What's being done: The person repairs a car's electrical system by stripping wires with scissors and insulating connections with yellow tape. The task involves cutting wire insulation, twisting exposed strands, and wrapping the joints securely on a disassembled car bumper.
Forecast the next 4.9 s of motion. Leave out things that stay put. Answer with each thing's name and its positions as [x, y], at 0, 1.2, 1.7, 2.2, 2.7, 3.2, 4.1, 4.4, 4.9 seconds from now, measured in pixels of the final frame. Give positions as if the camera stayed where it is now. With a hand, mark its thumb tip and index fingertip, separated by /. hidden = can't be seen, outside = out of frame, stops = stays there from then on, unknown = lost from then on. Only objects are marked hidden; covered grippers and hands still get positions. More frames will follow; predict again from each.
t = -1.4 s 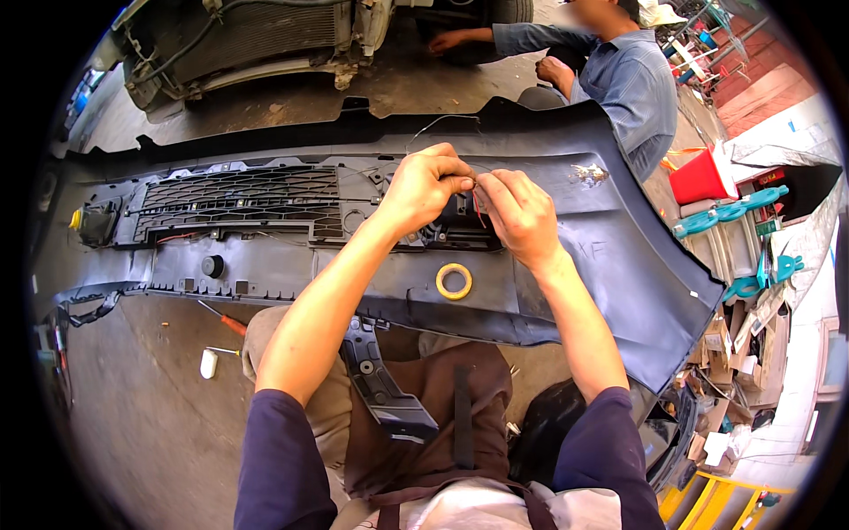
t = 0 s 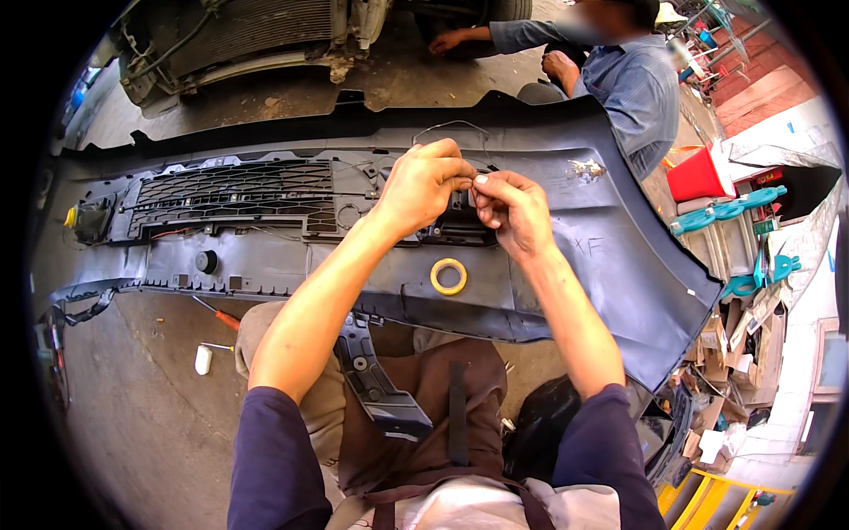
yellow tape roll: [448, 276] [448, 276] [448, 276] [448, 276] [448, 276] [443, 273] [431, 267] [446, 259] [448, 251]
thin black spliced wires: [475, 178] [452, 191] [440, 212] [445, 216] [442, 208] [442, 220] [433, 190] [437, 200] [445, 211]
left hand: [465, 182]/[469, 171] [442, 192]/[441, 187] [438, 211]/[441, 210] [434, 211]/[437, 210] [431, 213]/[439, 205] [431, 217]/[441, 210] [430, 197]/[423, 191] [433, 207]/[427, 200] [442, 213]/[439, 214]
right hand: [481, 178]/[479, 185] [457, 190]/[454, 194] [449, 215]/[439, 218] [452, 228]/[460, 221] [446, 215]/[450, 214] [450, 234]/[446, 229] [441, 279]/[442, 274] [475, 270]/[459, 261] [492, 246]/[480, 230]

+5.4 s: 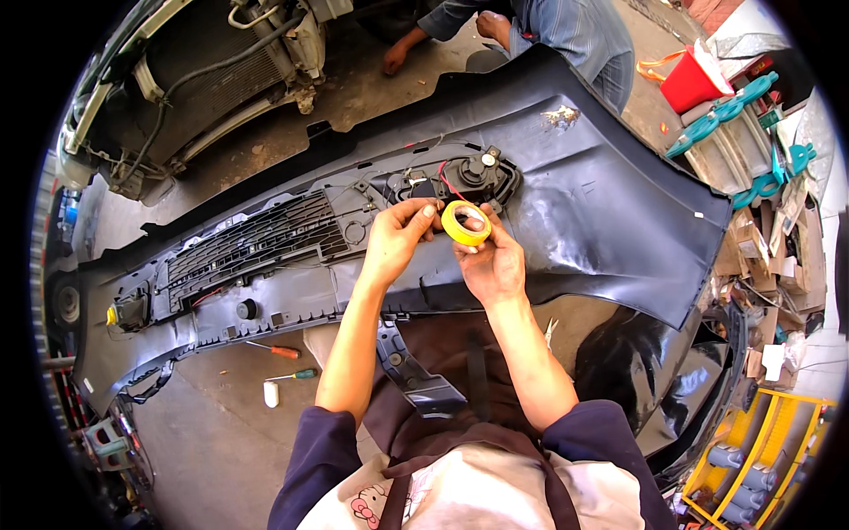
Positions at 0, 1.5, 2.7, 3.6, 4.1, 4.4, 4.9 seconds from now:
yellow tape roll: [466, 223] [434, 246] [417, 190] [414, 198] [425, 207] [423, 209] [401, 193]
thin black spliced wires: [439, 204] [413, 179] [405, 184] [408, 194] [407, 191] [405, 196] [398, 193]
left hand: [437, 210]/[439, 205] [411, 202]/[413, 178] [411, 198]/[400, 177] [406, 197]/[403, 192] [403, 193]/[403, 195] [402, 192]/[401, 197] [393, 190]/[395, 204]
right hand: [486, 216]/[485, 206] [449, 216]/[429, 229] [417, 185]/[421, 197] [416, 195]/[417, 196] [410, 195]/[411, 196] [411, 199]/[414, 194] [403, 192]/[408, 180]

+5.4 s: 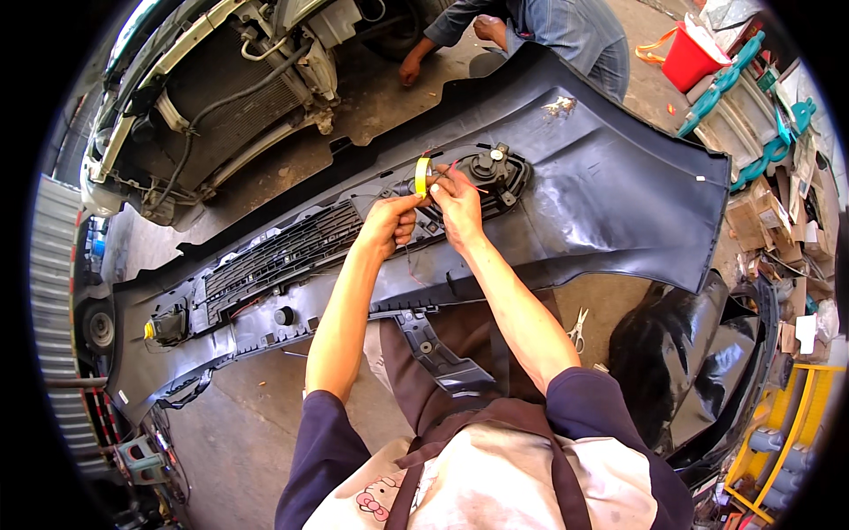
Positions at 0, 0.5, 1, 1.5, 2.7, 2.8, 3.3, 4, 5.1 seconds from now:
yellow tape roll: [423, 176] [424, 173] [414, 171] [450, 191] [429, 167] [429, 165] [429, 161] [442, 200] [418, 166]
thin black spliced wires: [423, 197] [422, 194] [417, 194] [422, 190] [419, 187] stops
left hand: [418, 195]/[427, 205] [423, 195]/[425, 196] [420, 196]/[414, 196] [415, 189]/[420, 197] [418, 183]/[425, 191] [419, 183]/[424, 190] [425, 186]/[423, 186] [415, 179]/[417, 190] [420, 177]/[407, 175]
right hand: [433, 185]/[435, 166] [434, 187]/[444, 176] [424, 170]/[419, 153] [434, 189]/[447, 193] [448, 192]/[444, 178] [454, 194]/[449, 183] [435, 157]/[443, 137] [460, 225]/[456, 196] [432, 176]/[433, 170]

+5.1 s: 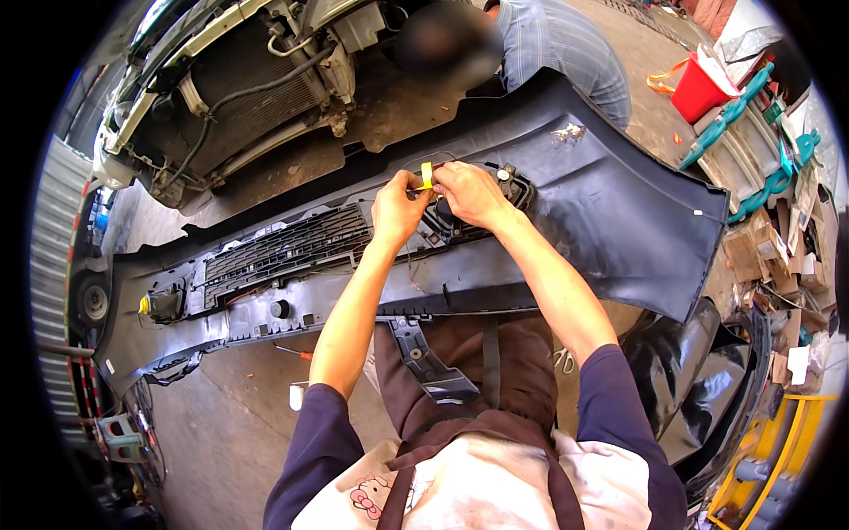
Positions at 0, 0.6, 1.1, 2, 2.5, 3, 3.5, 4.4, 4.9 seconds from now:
yellow tape roll: [427, 175] [414, 175] [439, 214] [431, 216] [430, 221] [421, 199] [424, 208] [414, 172] [424, 200]
left hand: [428, 186]/[415, 183] [425, 192]/[419, 173] [440, 194]/[431, 175] [428, 192]/[424, 180] [434, 205]/[428, 187] [423, 195]/[418, 188] [423, 189]/[422, 184] [419, 188]/[410, 178] [407, 195]/[410, 175]

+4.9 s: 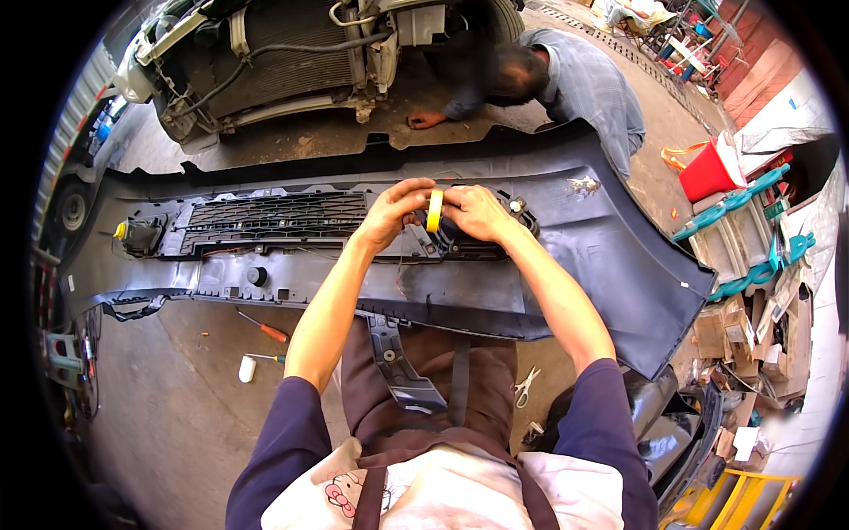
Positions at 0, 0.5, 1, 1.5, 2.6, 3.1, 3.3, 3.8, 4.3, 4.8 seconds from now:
yellow tape roll: [435, 209] [441, 190] [444, 200] [448, 241] [442, 233] [443, 223] [445, 219] [437, 199] [453, 198] [459, 194]
thin black spliced wires: [439, 201] [440, 208] [447, 207] [443, 212] [440, 220] [439, 215] [440, 212] [437, 216] [447, 216] [445, 215]
left hand: [422, 199]/[428, 181] [438, 208]/[432, 175] [428, 198]/[438, 179] [445, 220]/[441, 213] [440, 218]/[433, 228] [439, 210]/[436, 218] [438, 208]/[434, 213] [437, 212]/[442, 221] [447, 219]/[447, 220] [448, 218]/[438, 225]
right hand: [443, 207]/[441, 201] [446, 212]/[444, 206] [449, 208]/[440, 199] [448, 222]/[455, 220] [443, 233]/[451, 219] [446, 227]/[453, 221] [449, 217]/[459, 212] [448, 210]/[456, 192] [467, 195]/[487, 192] [465, 190]/[477, 173]

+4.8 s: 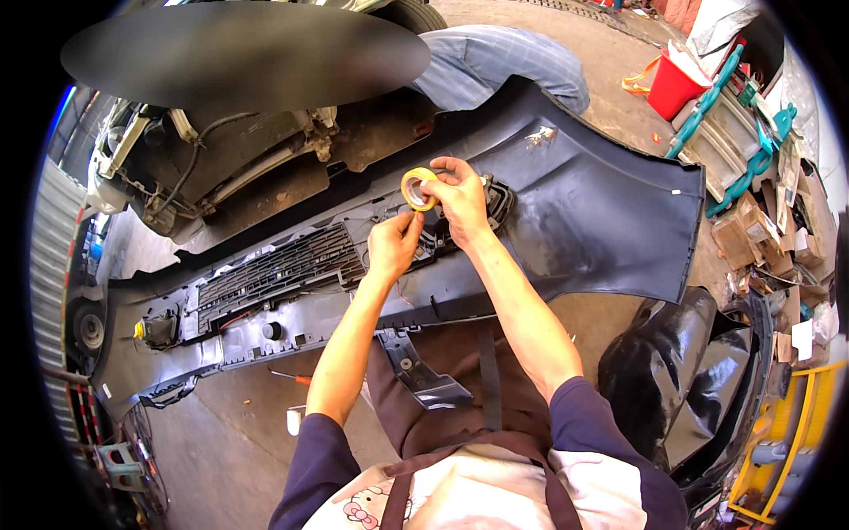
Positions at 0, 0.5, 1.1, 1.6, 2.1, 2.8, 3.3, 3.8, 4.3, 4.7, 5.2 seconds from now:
yellow tape roll: [421, 188] [447, 230] [413, 207] [431, 221] [434, 214] [426, 230] [423, 229] [423, 229] [445, 238] [450, 235] [441, 238]
white-handled scissors: [573, 341] [573, 341] [573, 341] [573, 341] [573, 341] [573, 341] [565, 356] [561, 356] [556, 376] [481, 292] [460, 261]
thin black spliced wires: [418, 213] [423, 221] [423, 223] [420, 230] [419, 219] [407, 217] [410, 215] [410, 215] [425, 229] stops
left hand: [421, 216]/[416, 225] [425, 222]/[424, 232] [422, 215]/[422, 236] [430, 233]/[426, 235] [425, 223]/[418, 226] [419, 219]/[413, 218] [414, 218]/[409, 215] [415, 218]/[407, 213] [431, 234]/[429, 233] [432, 225]/[438, 224] [429, 228]/[435, 213]
right hand: [423, 183]/[432, 163] [437, 226]/[442, 219] [429, 223]/[429, 215] [453, 193]/[438, 196] [441, 209]/[437, 211] [442, 242]/[453, 228] [554, 359]/[554, 360] [558, 366]/[562, 365] [552, 382]/[558, 374] [477, 307]/[460, 313] [465, 265]/[443, 280]

